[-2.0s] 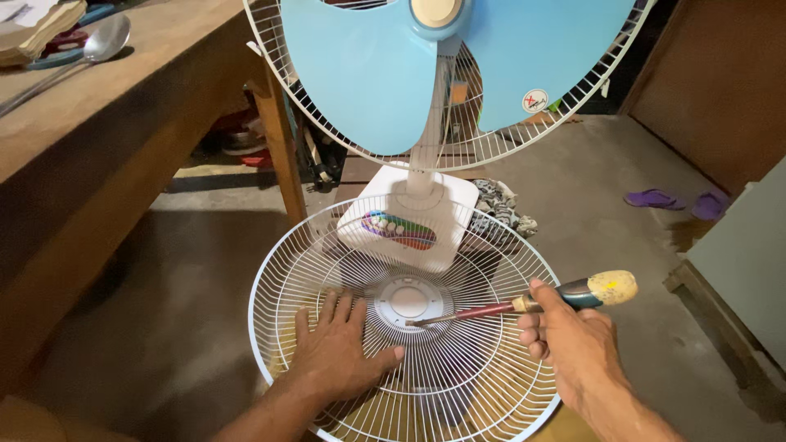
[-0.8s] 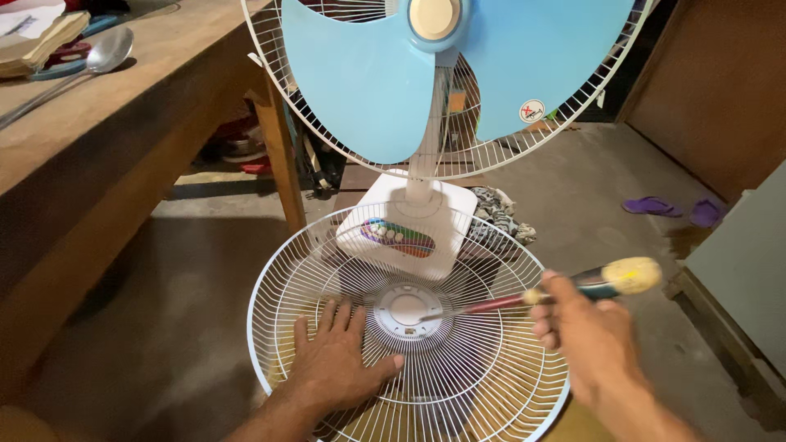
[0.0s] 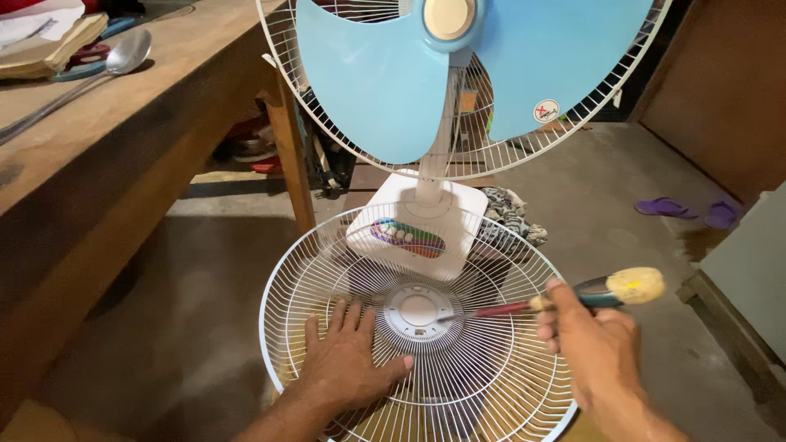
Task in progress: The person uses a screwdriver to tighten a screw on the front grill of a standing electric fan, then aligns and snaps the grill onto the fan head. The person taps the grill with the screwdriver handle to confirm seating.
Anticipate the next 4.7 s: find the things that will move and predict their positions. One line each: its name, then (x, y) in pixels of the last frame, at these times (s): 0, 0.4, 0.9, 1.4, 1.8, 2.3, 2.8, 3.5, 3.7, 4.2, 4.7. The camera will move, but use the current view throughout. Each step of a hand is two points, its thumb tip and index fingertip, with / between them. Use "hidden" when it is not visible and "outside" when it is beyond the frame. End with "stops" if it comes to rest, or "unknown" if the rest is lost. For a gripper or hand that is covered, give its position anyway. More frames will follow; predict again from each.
screwdriver with yellow and teal handle: (548, 302) (536, 311) (553, 296) (564, 305) (528, 307) (552, 303) (530, 311) (530, 310) (555, 302) (539, 308) (553, 309)
left hand: (410, 364)/(368, 313) (412, 365)/(370, 311) (412, 363)/(370, 312) (410, 362)/(369, 312) (412, 359)/(383, 300) (389, 333)/(384, 342) (401, 354)/(365, 310) (402, 355)/(366, 309) (402, 357)/(366, 311) (409, 358)/(385, 306) (410, 345)/(402, 343)
right hand: (554, 285)/(543, 306) (542, 298)/(534, 315) (560, 283)/(548, 300) (571, 291)/(563, 307) (541, 292)/(533, 313) (565, 287)/(557, 305) (537, 295)/(528, 314) (537, 296)/(528, 315) (560, 284)/(551, 304) (552, 293)/(546, 309) (567, 294)/(560, 306)

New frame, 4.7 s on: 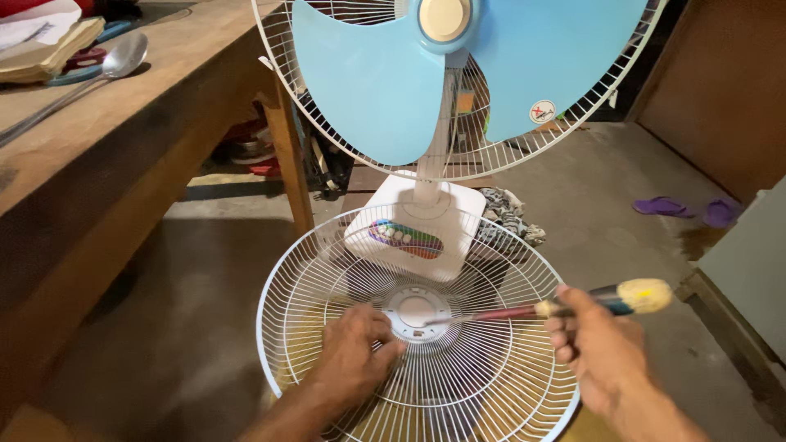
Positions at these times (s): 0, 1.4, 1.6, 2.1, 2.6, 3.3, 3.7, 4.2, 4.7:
screwdriver with yellow and teal handle: (548, 308) (553, 288) (529, 303) (523, 318) (558, 292) (563, 298) (525, 318) (525, 319) (542, 318)
left hand: (406, 346)/(398, 344) (409, 364)/(370, 313) (409, 364)/(372, 311) (409, 364)/(372, 313) (408, 364)/(371, 312) (411, 361)/(371, 313) (407, 364)/(371, 311) stops
right hand: (562, 293)/(554, 305) (557, 274)/(551, 297) (539, 287)/(530, 305) (533, 303)/(530, 324) (562, 279)/(555, 298) (565, 284)/(554, 301) (535, 304)/(528, 320) (532, 306)/(525, 324) (550, 305)/(542, 321)

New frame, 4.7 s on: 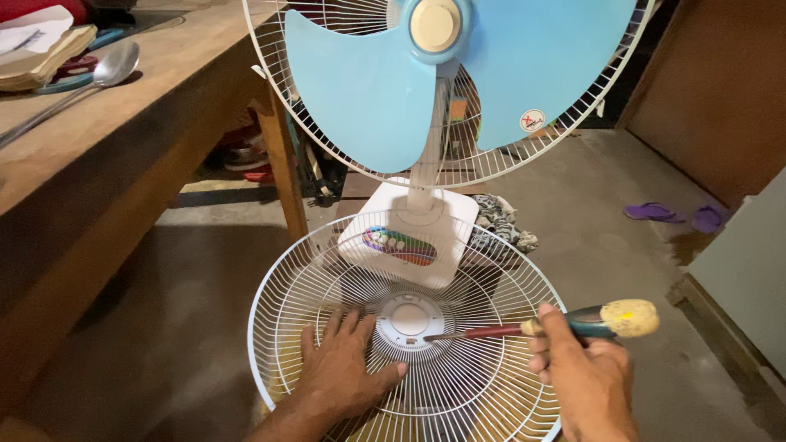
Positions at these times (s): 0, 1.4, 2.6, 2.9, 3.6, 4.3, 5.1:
screwdriver with yellow and teal handle: (538, 327) (543, 326) (533, 324) (522, 324) (510, 371) (496, 365) (524, 352)
right hand: (546, 313)/(539, 329) (553, 315)/(547, 325) (541, 309)/(533, 324) (558, 312)/(539, 317) (493, 408)/(516, 410) (484, 390)/(484, 404) (497, 378)/(497, 393)

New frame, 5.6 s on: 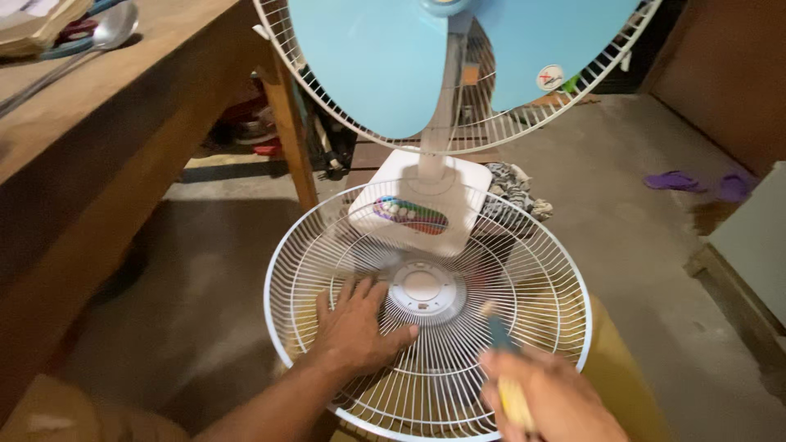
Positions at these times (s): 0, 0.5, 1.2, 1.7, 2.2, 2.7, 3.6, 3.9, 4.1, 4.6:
screwdriver with yellow and teal handle: (495, 327) (464, 295) (467, 287) (450, 293) (485, 278) (469, 290) (470, 280) (456, 288) (432, 321) (460, 284)
right hand: (486, 348)/(493, 369) (455, 318)/(458, 329) (452, 312)/(459, 322) (442, 323)/(449, 332) (466, 298)/(469, 310) (449, 323)/(454, 324) (448, 315)/(453, 323) (441, 321)/(447, 328) (423, 355)/(432, 362) (447, 320)/(456, 327)

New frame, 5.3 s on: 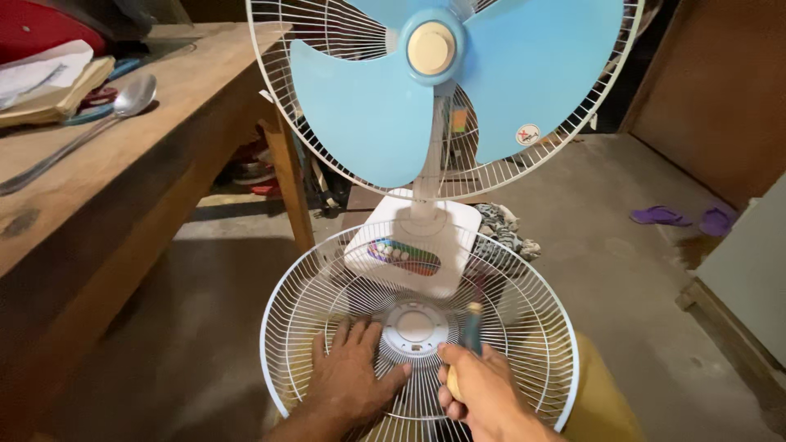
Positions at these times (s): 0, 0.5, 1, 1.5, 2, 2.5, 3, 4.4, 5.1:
screwdriver with yellow and teal handle: (473, 322) (442, 334) (459, 334) (441, 336) (454, 322) (415, 330) (439, 320) (430, 338) (450, 325)
right hand: (450, 349)/(457, 358) (433, 360)/(444, 367) (440, 355)/(450, 371) (436, 373)/(440, 379) (434, 346)/(440, 356) (410, 363)/(416, 369) (427, 345)/(430, 352) (436, 369)/(446, 377) (456, 358)/(461, 366)

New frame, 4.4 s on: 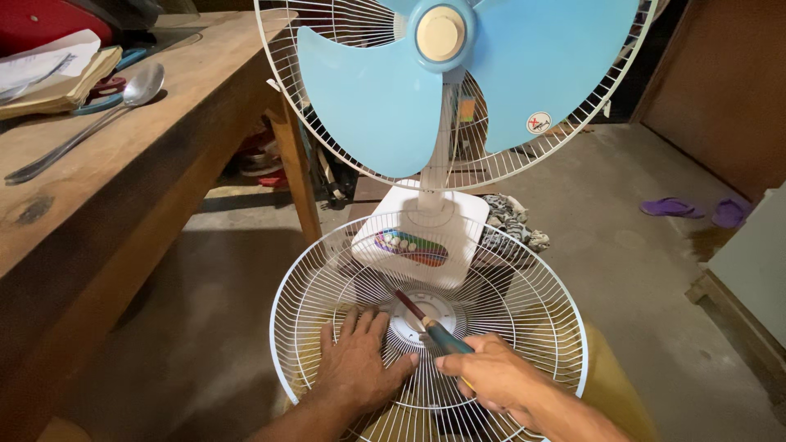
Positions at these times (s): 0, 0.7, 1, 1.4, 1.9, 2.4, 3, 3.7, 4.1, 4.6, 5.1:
screwdriver with yellow and teal handle: (436, 331) (456, 319) (477, 318) (461, 317) (427, 316) (430, 305) (393, 301) (384, 285) (378, 297) (421, 319) (437, 330)
left hand: (415, 359)/(380, 314) (413, 362)/(379, 317) (415, 362)/(381, 315) (415, 361)/(378, 317) (414, 364)/(380, 318) (413, 361)/(378, 315) (401, 369)/(377, 314) (413, 359)/(377, 313) (401, 373)/(377, 324) (413, 361)/(378, 313) (413, 364)/(379, 321)
right hand: (443, 362)/(452, 370) (463, 352)/(467, 360) (470, 342)/(477, 351) (456, 345)/(460, 354) (433, 349)/(432, 341) (424, 332)/(428, 340) (396, 328)/(398, 327) (384, 312)/(401, 317) (390, 332)/(401, 335) (423, 344)/(426, 350) (442, 365)/(452, 377)

